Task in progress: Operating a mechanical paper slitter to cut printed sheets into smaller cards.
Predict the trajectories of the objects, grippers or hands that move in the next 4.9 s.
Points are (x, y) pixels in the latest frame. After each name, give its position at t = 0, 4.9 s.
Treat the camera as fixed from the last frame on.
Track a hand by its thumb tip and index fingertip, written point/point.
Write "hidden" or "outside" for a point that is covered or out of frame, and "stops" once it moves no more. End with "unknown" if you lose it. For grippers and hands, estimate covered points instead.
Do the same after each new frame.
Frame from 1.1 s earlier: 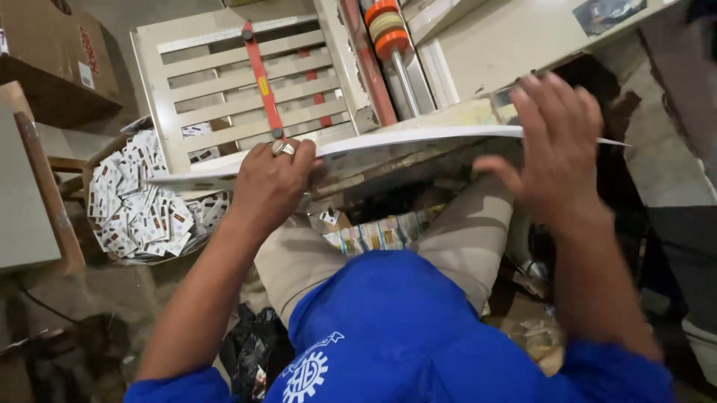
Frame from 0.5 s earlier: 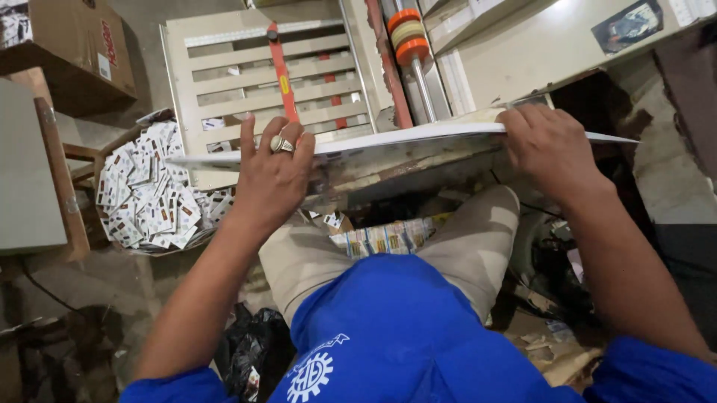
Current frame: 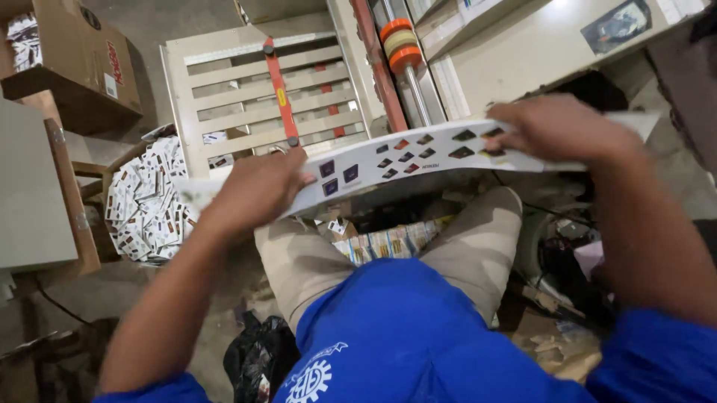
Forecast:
stack of long printed paper strips: (409, 154) outside
left hand: (307, 172)/(293, 168) (331, 177)/(324, 167)

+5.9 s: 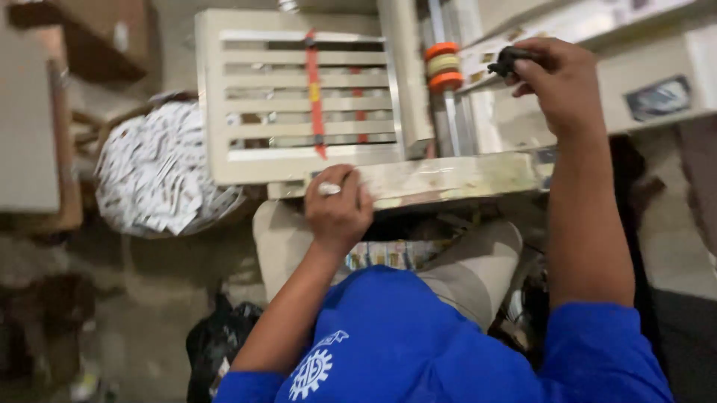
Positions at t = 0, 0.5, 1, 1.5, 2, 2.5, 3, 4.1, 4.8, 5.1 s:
small black hand tool: (507, 60) (557, 25) (467, 49) (465, 62) (467, 59) (474, 49) (468, 67) (469, 66) (479, 54) (469, 65)
right hand: (526, 72)/(521, 45) (560, 61)/(559, 24) (476, 55)/(472, 40) (463, 69)/(460, 54) (463, 67)/(461, 53) (477, 57)/(473, 43) (465, 74)/(461, 60) (464, 72)/(461, 59) (478, 57)/(472, 45) (466, 72)/(463, 59)

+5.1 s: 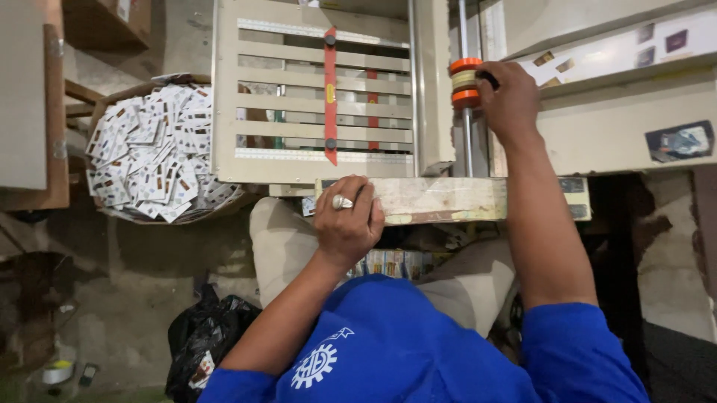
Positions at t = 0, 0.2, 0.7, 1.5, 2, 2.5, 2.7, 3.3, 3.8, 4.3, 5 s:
small black hand tool: (486, 77) (488, 78) (491, 78) (488, 78) (489, 75) (488, 74) (489, 74) (485, 72) (486, 71) (488, 72) (497, 64)
right hand: (482, 84)/(481, 70) (485, 86)/(483, 72) (487, 84)/(485, 71) (486, 86)/(483, 69) (488, 86)/(487, 66) (487, 87)/(485, 66) (486, 87)/(485, 65) (483, 84)/(483, 61) (484, 83)/(484, 61) (485, 85)/(485, 63) (501, 73)/(501, 58)

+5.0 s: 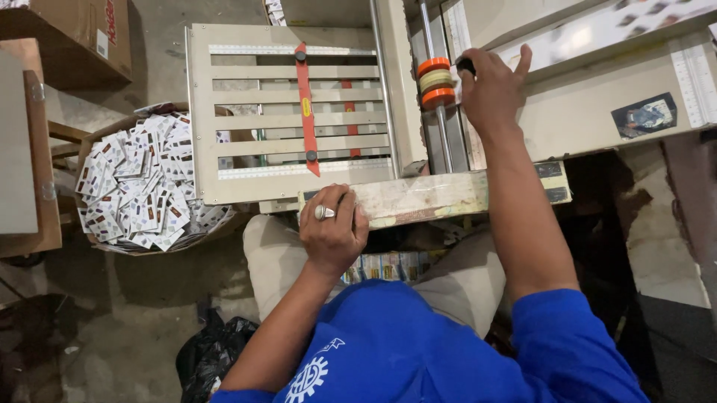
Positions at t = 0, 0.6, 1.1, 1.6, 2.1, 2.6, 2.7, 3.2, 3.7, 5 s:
small black hand tool: (465, 65) (456, 74) (456, 74) (466, 60) (469, 65) (463, 72) (463, 73) (486, 54) (453, 72) (462, 51)
left hand: (359, 207)/(352, 190) (359, 208)/(352, 193) (359, 207)/(353, 193) (359, 208)/(353, 193) (369, 191)/(361, 177) (388, 187)/(383, 181) (387, 188)/(384, 183) (385, 187)/(381, 181) (386, 190)/(382, 186) (371, 191)/(366, 183)
right hand: (470, 73)/(468, 59) (455, 85)/(452, 65) (455, 85)/(453, 65) (470, 70)/(468, 57) (474, 74)/(471, 56) (467, 83)/(463, 64) (467, 83)/(462, 66) (493, 59)/(486, 50) (458, 76)/(459, 60) (472, 63)/(469, 52)

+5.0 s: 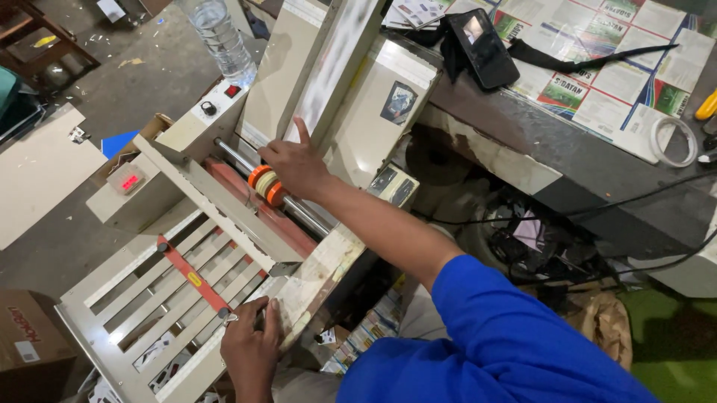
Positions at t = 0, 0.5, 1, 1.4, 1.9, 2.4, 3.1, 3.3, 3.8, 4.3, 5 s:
small black hand tool: (264, 156) (265, 149) (270, 159) (278, 167) (283, 140) (295, 140) (286, 136) (291, 147) (287, 150) (279, 145) (280, 167)
right hand: (279, 156)/(269, 152) (277, 149)/(267, 146) (282, 162)/(269, 153) (286, 174)/(272, 164) (289, 140)/(283, 143) (302, 134)/(294, 134) (294, 131)/(282, 132) (300, 143)/(295, 145) (295, 146)/(287, 143) (288, 147)/(276, 145) (288, 172)/(272, 166)

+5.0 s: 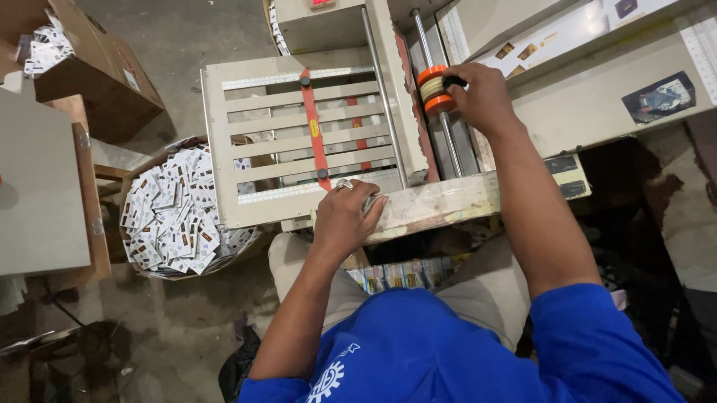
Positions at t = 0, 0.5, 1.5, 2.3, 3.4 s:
small black hand tool: (454, 81) (458, 76) (463, 67) (452, 78) (452, 79)
right hand: (457, 91)/(447, 75) (456, 86)/(449, 64) (462, 75)/(459, 61) (456, 85)/(450, 75) (458, 84)/(451, 74)

